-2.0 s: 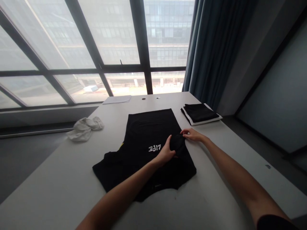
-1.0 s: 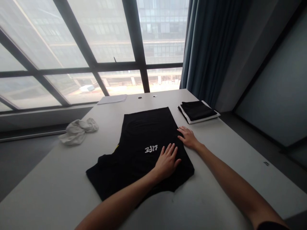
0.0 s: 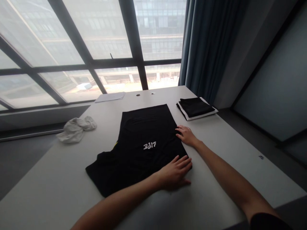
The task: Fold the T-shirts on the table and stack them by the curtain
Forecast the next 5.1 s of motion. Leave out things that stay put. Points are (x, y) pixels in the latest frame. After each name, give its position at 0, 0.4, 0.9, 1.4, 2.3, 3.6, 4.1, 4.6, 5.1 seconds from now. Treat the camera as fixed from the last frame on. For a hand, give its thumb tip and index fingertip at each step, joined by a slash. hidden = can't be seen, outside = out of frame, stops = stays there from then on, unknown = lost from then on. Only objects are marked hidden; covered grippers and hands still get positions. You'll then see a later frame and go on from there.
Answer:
black printed T-shirt: (146, 140) (146, 140) (146, 140) (146, 144) (149, 143) (148, 141) (148, 141) (149, 143) (147, 157)
left hand: (189, 181)/(193, 162) (192, 192)/(198, 170) (95, 166)/(94, 162) (99, 165)/(98, 162) (114, 154)/(119, 147) (137, 156)/(130, 145) (112, 188)/(120, 175) (110, 199)/(116, 196) (93, 222)/(99, 223)
right hand: (177, 134)/(175, 130) (178, 132)/(175, 129) (161, 137)/(159, 136) (124, 152)/(124, 157) (131, 159)/(127, 152) (167, 145)/(168, 135) (181, 163)/(177, 158) (191, 170)/(187, 172) (200, 180)/(197, 185)

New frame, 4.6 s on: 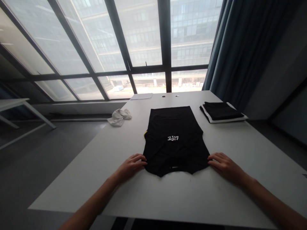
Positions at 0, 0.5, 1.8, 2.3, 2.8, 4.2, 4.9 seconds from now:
black printed T-shirt: (173, 134) (173, 142) (171, 130) stops
left hand: (144, 166)/(147, 165) (137, 172)/(139, 176) (150, 130)/(152, 127) (160, 143)/(163, 136) (156, 139)/(157, 132) (151, 130)/(151, 130) (150, 152)/(155, 145)
right hand: (212, 163)/(208, 165) (221, 170)/(218, 174) (191, 126)/(189, 125) (183, 134)/(183, 129) (188, 136)/(186, 129) (194, 125)/(195, 127) (197, 146)/(192, 139)

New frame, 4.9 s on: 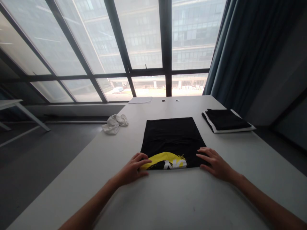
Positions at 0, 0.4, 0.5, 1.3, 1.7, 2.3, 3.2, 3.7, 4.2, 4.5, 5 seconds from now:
black printed T-shirt: (172, 142) (173, 142) (173, 142) (173, 142) (172, 141) (173, 141) (171, 141) (164, 143) (154, 139) (153, 143) (155, 143)
left hand: (148, 170)/(153, 161) (140, 169)/(146, 167) (140, 170)/(145, 169) (145, 130)/(147, 131) (147, 129)/(149, 129) (171, 137)/(170, 130) (182, 142)/(180, 135) (168, 123)/(172, 126) (152, 132)/(151, 124) (146, 141)/(146, 132) (152, 136)/(153, 129)
right hand: (201, 163)/(195, 154) (210, 163)/(205, 162) (211, 164)/(206, 164) (195, 127)/(193, 128) (192, 126)/(191, 126) (179, 134)/(181, 128) (194, 138)/(197, 138) (167, 134)/(167, 127) (166, 151)/(163, 136) (170, 154)/(161, 144) (161, 137)/(160, 130)

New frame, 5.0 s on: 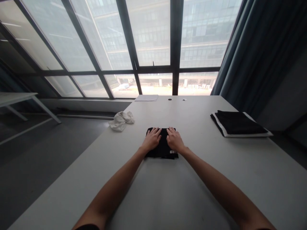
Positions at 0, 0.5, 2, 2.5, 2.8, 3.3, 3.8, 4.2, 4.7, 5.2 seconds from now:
black printed T-shirt: (162, 143) (162, 143) (247, 110) (237, 118) (238, 120) stops
white T-shirt: (121, 121) (121, 121) (121, 121) (121, 121) (121, 121) (123, 121) (146, 125) (175, 138) (172, 143) (172, 142)
left hand: (159, 136)/(160, 129) (162, 139)/(163, 132) (236, 109)/(228, 96) (232, 117)/(224, 108) (216, 115)/(214, 108) (133, 121)/(129, 117) (155, 139)/(154, 134) (155, 152)/(160, 143) (150, 135)/(150, 131) (149, 128)/(148, 127)

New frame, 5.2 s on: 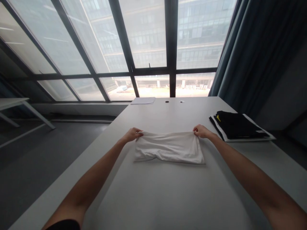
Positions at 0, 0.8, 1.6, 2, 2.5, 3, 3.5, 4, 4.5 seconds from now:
white T-shirt: (169, 148) (170, 138) (171, 167) (175, 160) (172, 158) (174, 153) (174, 150) (175, 135) (175, 167)
left hand: (144, 134)/(144, 133) (135, 147)/(137, 146) (159, 142)/(162, 137) (156, 153)/(156, 149) (157, 136)/(159, 132) (152, 143)/(155, 137) (152, 142)/(152, 138) (155, 128)/(156, 127) (131, 201)/(136, 197)
right hand: (195, 133)/(193, 132) (211, 141)/(206, 140) (184, 175)/(183, 161) (194, 140)/(191, 139) (181, 174)/(181, 159) (194, 141)/(193, 140) (194, 146)/(192, 142) (195, 131)/(193, 131) (216, 225)/(210, 221)

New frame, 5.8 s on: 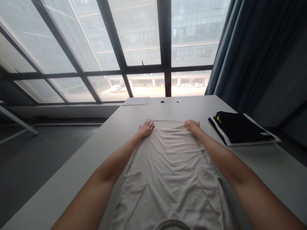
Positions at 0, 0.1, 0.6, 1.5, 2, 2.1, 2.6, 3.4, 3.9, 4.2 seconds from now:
white T-shirt: (171, 163) (171, 160) (170, 155) (176, 196) outside outside outside outside stops
left hand: (155, 126)/(154, 123) (155, 125)/(154, 122) (157, 122)/(156, 118) (137, 177)/(136, 170) (136, 183)/(140, 174) (135, 183)/(139, 172) (117, 174)/(116, 171) (144, 188)/(148, 171) (163, 219)/(168, 194) outside/(171, 204)
right hand: (185, 121)/(186, 124) (185, 121)/(186, 123) (182, 120)/(184, 117) (206, 178)/(207, 179) (232, 180)/(231, 180) (242, 184)/(240, 181) (242, 193)/(238, 183) (201, 191)/(196, 174) (188, 214)/(181, 190) outside/(184, 202)

